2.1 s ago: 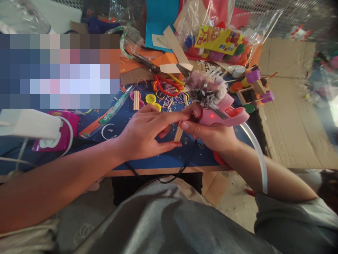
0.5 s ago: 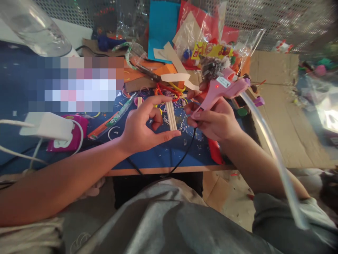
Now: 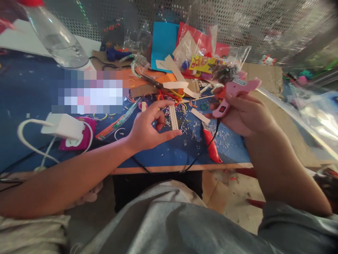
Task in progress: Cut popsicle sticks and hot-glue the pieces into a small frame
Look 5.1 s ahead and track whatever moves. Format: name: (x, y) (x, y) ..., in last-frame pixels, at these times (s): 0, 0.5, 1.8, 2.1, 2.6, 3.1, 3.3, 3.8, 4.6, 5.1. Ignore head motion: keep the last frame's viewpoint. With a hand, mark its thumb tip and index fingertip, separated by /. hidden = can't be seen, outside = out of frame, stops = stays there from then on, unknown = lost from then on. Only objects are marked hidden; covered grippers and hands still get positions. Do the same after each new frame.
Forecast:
pink hot glue gun: (233, 90) (234, 106) (220, 116) stops
bundle of short wooden sticks: (173, 117) (171, 112) (168, 108) (174, 113) (175, 116) (172, 114) (171, 114) (171, 121) (171, 124) (173, 122)
red and black utility knife: (211, 145) (211, 145) (212, 149) (212, 143) (208, 145) (197, 136) (201, 124) (191, 112) (191, 120) (192, 116)
left hand: (184, 134)/(174, 105) (178, 127)/(174, 99) (171, 119)/(172, 97) (170, 118)/(172, 102) (172, 120)/(170, 115) (169, 116)/(170, 112) (171, 116)/(169, 114) (171, 123)/(170, 119) (179, 124)/(172, 112) (182, 123)/(172, 122)
right hand: (222, 96)/(221, 92) (225, 115)/(225, 118) (207, 139)/(208, 133) (204, 137)/(207, 125) (207, 133)/(201, 124) (196, 135)/(190, 120) (196, 121)/(192, 105) (185, 114)/(183, 104) (171, 138)/(176, 126) (178, 126)/(178, 122)

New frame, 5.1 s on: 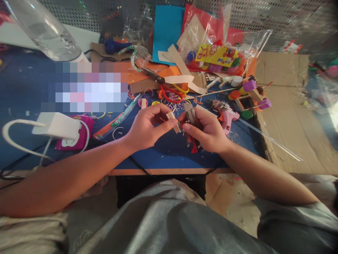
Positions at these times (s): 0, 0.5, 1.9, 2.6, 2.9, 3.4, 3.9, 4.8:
bundle of short wooden sticks: (174, 122) (171, 118) (171, 116) stops
left hand: (184, 124)/(172, 122) (182, 118)/(174, 119) stops
right hand: (179, 128)/(180, 122) (183, 122)/(182, 124) (183, 123)/(178, 123) (189, 132)/(186, 133) (188, 132)/(186, 134) (189, 133)/(186, 135) (185, 131)/(186, 136) (188, 133)/(187, 135)

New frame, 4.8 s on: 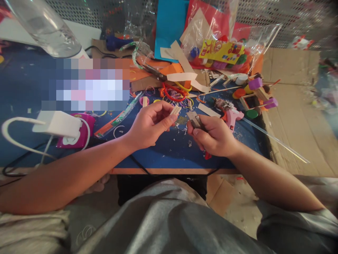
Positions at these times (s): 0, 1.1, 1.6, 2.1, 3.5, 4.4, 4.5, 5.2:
bundle of short wooden sticks: (174, 114) (174, 113) (175, 114) (175, 113) (175, 112) (176, 112) (176, 112) (171, 121)
red and black utility knife: (198, 127) (204, 132) (207, 135) (206, 135) (208, 134) (208, 134) (208, 134) (193, 126)
right hand: (190, 132)/(189, 135) (199, 134)/(201, 136) (199, 134)/(204, 139) (199, 134)/(203, 140) (204, 132)/(207, 140) (203, 134)/(206, 139) (202, 134)/(206, 140) (189, 129)/(184, 103)

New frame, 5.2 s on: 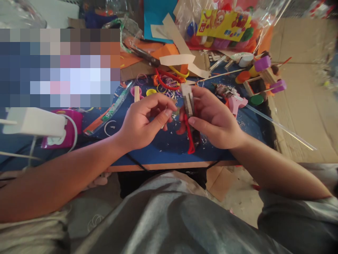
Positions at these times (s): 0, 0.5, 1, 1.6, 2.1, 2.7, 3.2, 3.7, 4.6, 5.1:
bundle of short wooden sticks: (164, 113) (161, 119) (161, 117) hidden hidden hidden (171, 106) (172, 117) (172, 119) (167, 119)
red and black utility knife: (190, 118) (181, 124) (178, 124) (177, 127) (180, 123) (178, 125) (198, 105) (196, 108) (195, 115) (196, 119)
left hand: (174, 112)/(173, 113) (173, 120)/(169, 121) (170, 117)/(167, 120) (168, 118)/(165, 121) (174, 118)/(170, 118) (170, 118)/(168, 120) (170, 114)/(173, 118) (171, 115)/(177, 117) (173, 121)/(172, 119) (170, 119)/(169, 119)
right hand: (185, 121)/(178, 91) (178, 128)/(178, 92) (176, 129)/(169, 102) (174, 134)/(166, 107) (175, 133)/(174, 96) (179, 134)/(170, 96) (193, 104)/(189, 84) (191, 109)/(186, 86) (197, 121)/(179, 102) (198, 124)/(182, 109)

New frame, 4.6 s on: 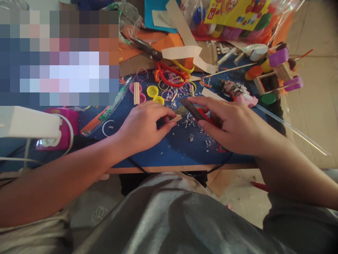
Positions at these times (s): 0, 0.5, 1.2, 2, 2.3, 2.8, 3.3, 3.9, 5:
red and black utility knife: (200, 116) (201, 120) (199, 128) (197, 132) (197, 132) (198, 134) (199, 139) (196, 132) (195, 132)
left hand: (175, 122)/(174, 119) (173, 119)/(171, 119) (173, 122)/(173, 125) (175, 131)/(174, 132) (175, 130)/(172, 129) (174, 131)/(171, 128) (174, 133)/(173, 131) (174, 134)/(171, 131) (173, 114)/(176, 113)
right hand: (202, 122)/(183, 101) (202, 125)/(186, 109) (201, 135)/(186, 114) (198, 138)/(180, 114) (198, 139)/(180, 115) (199, 141)/(181, 116) (196, 139)/(180, 116) (199, 139)/(180, 115) (200, 143)/(175, 115)

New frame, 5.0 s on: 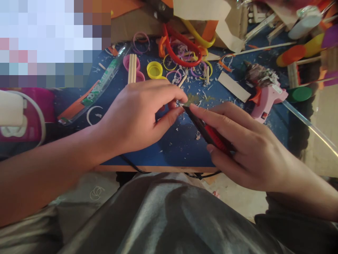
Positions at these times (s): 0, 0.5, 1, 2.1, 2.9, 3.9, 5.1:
bundle of short wooden sticks: hidden (172, 115) (179, 112) (180, 108) stops
left hand: (181, 105)/(184, 103) (176, 96)/(177, 103) (178, 110)/(177, 111) (181, 114)/(171, 120) (179, 114)/(170, 122) (181, 114)/(171, 123) (178, 114)/(167, 122)

